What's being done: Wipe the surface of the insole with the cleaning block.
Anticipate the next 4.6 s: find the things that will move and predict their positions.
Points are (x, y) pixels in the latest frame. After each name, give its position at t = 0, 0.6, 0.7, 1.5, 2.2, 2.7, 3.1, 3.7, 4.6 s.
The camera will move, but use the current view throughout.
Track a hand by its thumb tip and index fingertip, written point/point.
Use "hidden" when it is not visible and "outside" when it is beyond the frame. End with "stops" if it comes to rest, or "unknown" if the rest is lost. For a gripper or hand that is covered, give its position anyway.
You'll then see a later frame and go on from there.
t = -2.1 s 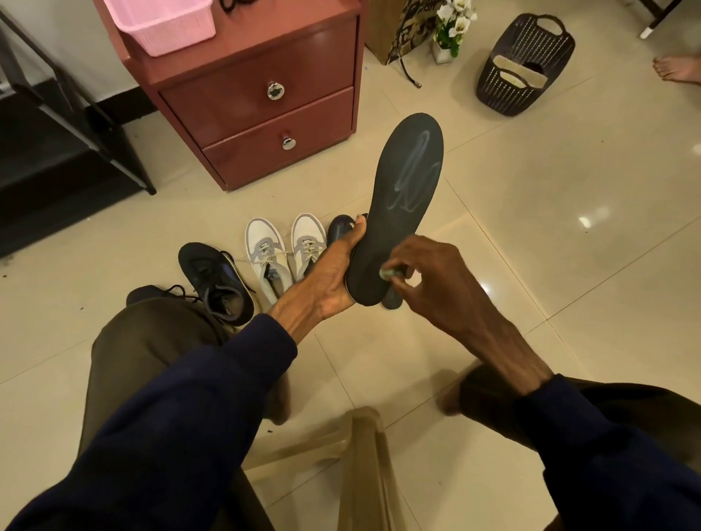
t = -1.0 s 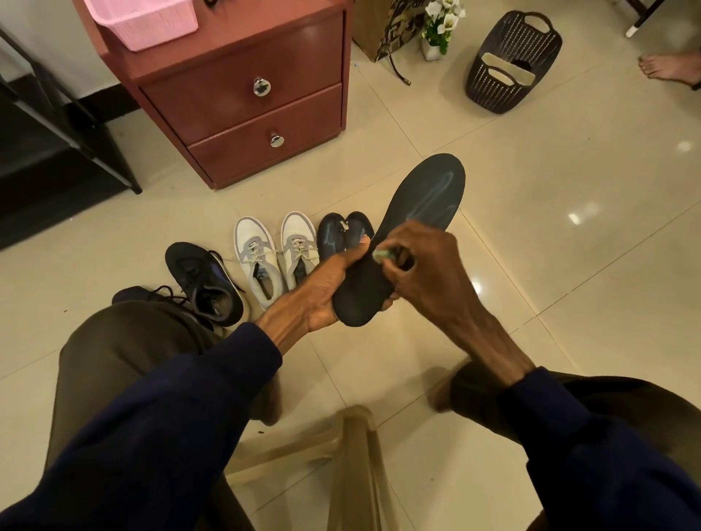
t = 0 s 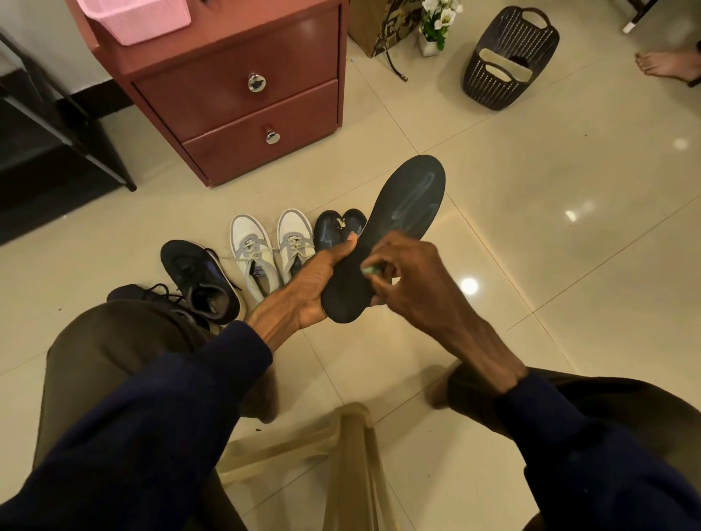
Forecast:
black shoe insole: (384, 235) (385, 235) (387, 239) (378, 217) (369, 203) (380, 212) (389, 223) (379, 240) (381, 255)
small green cleaning block: (372, 270) (387, 252) (394, 239) (376, 259) (372, 275) (377, 246) (395, 235) (363, 276) (389, 247)
left hand: (361, 239)/(387, 256) (362, 239)/(390, 259) (365, 240)/(388, 258) (352, 227)/(378, 235) (340, 221)/(370, 229) (351, 225)/(374, 233) (360, 232)/(382, 241) (361, 241)/(383, 250) (365, 249)/(388, 263)
right hand: (372, 280)/(369, 271) (387, 258)/(386, 250) (391, 248)/(391, 238) (375, 265)/(372, 258) (369, 278)/(369, 271) (371, 260)/(370, 253) (391, 246)/(391, 237) (370, 273)/(367, 265) (392, 251)/(389, 244)

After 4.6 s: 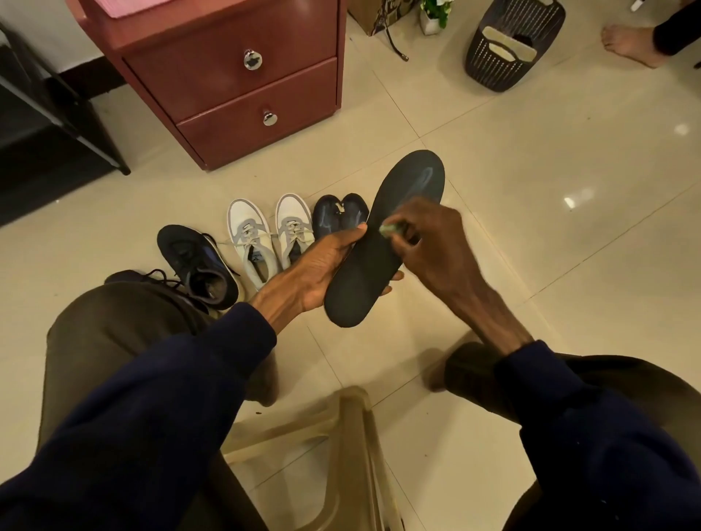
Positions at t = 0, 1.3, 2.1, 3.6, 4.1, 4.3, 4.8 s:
small green cleaning block: (390, 229) (399, 225) (388, 231) (380, 260) (406, 229) (383, 253) (411, 231)
right hand: (394, 233)/(390, 226) (388, 235)/(385, 227) (379, 242)/(377, 233) (378, 265)/(379, 256) (402, 234)/(404, 225) (384, 258)/(385, 246) (405, 237)/(407, 228)

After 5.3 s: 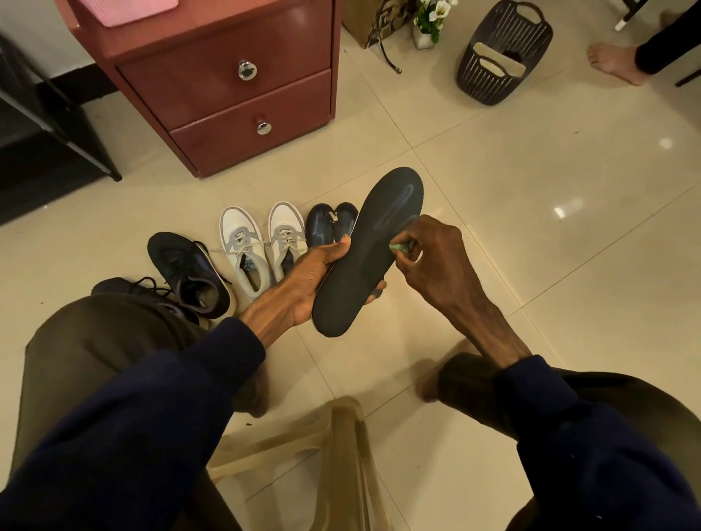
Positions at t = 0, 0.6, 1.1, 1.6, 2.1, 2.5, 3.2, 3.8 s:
black shoe insole: (368, 251) (372, 245) (359, 273) (357, 280) (354, 280) (354, 280) (354, 289) (356, 286)
small green cleaning block: (399, 247) (390, 243) (394, 240) (376, 252) (364, 261) (371, 254) (371, 260) (399, 239)
left hand: (352, 241)/(375, 259) (351, 243)/(379, 257) (344, 230)/(385, 257) (350, 234)/(381, 260) (350, 234)/(383, 265) (352, 237)/(383, 266) (360, 242)/(391, 272) (359, 241)/(394, 274)
right hand: (387, 259)/(389, 250) (385, 251)/(388, 241) (394, 245)/(396, 236) (367, 263)/(368, 253) (366, 265)/(364, 256) (370, 256)/(370, 250) (369, 256)/(373, 252) (387, 245)/(389, 240)

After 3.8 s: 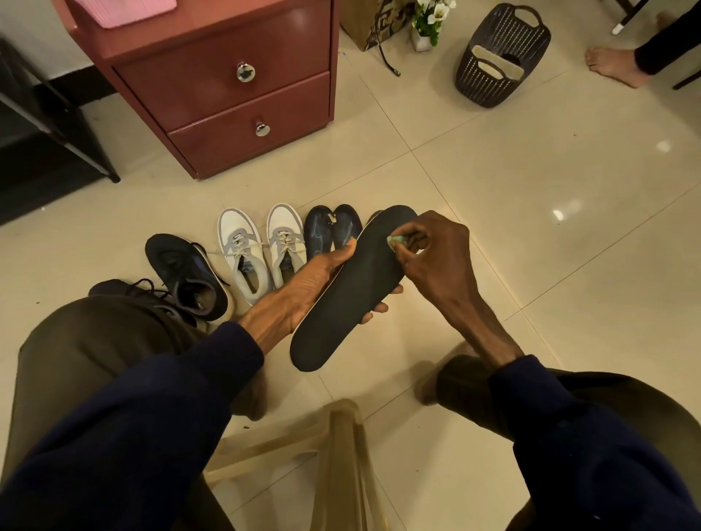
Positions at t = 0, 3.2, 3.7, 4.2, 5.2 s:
black shoe insole: (354, 287) hidden hidden (352, 277) (351, 304)
small green cleaning block: (396, 240) (414, 237) (390, 260) (400, 243) (409, 233)
right hand: (385, 246)/(387, 240) (403, 242)/(406, 238) (387, 265)/(389, 259) (394, 249)/(395, 242) (398, 237)/(402, 231)

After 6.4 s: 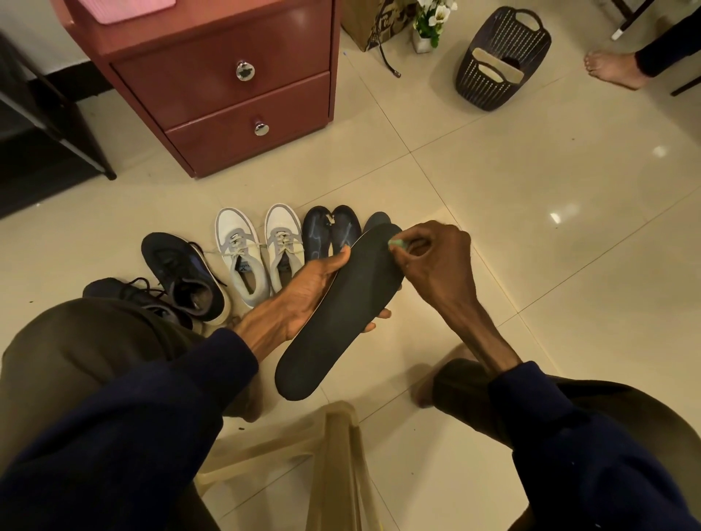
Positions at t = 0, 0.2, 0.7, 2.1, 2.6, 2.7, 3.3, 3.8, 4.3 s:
small green cleaning block: (398, 243) (396, 244) (406, 235) (394, 240) (387, 250) (369, 272) (398, 247) (404, 238) (365, 273)
left hand: (353, 251)/(386, 278) (353, 249)/(389, 277) (357, 250)/(389, 277) (358, 250)/(391, 278) (352, 246)/(386, 271) (348, 243)/(385, 271) (345, 238)/(381, 267) (347, 240)/(383, 271) (351, 246)/(381, 275)
right hand: (385, 248)/(392, 244) (397, 238)/(403, 236) (402, 234)/(408, 229) (389, 243)/(392, 238) (378, 259)/(381, 253) (365, 276)/(368, 267) (391, 252)/(397, 244) (390, 246)/(395, 239) (363, 274)/(363, 267)

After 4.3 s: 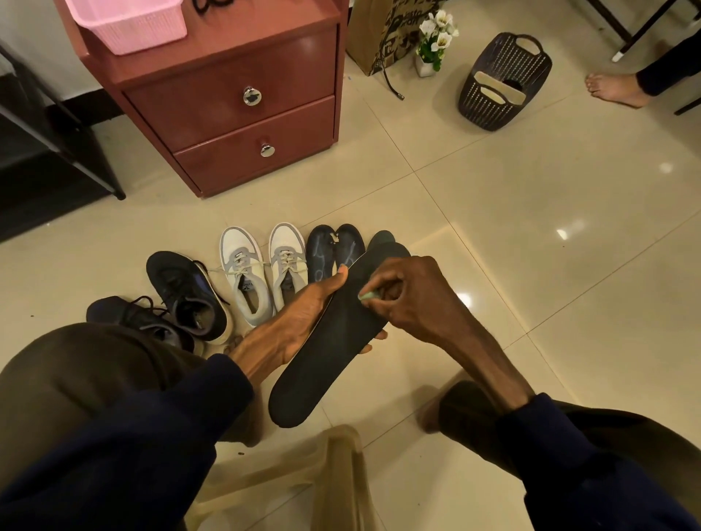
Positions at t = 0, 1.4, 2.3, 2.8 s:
small green cleaning block: (368, 296) (353, 300) (359, 320) (374, 316)
right hand: (366, 297)/(366, 290) (348, 295)/(349, 293) (359, 317)/(360, 315) (372, 317)/(373, 316)

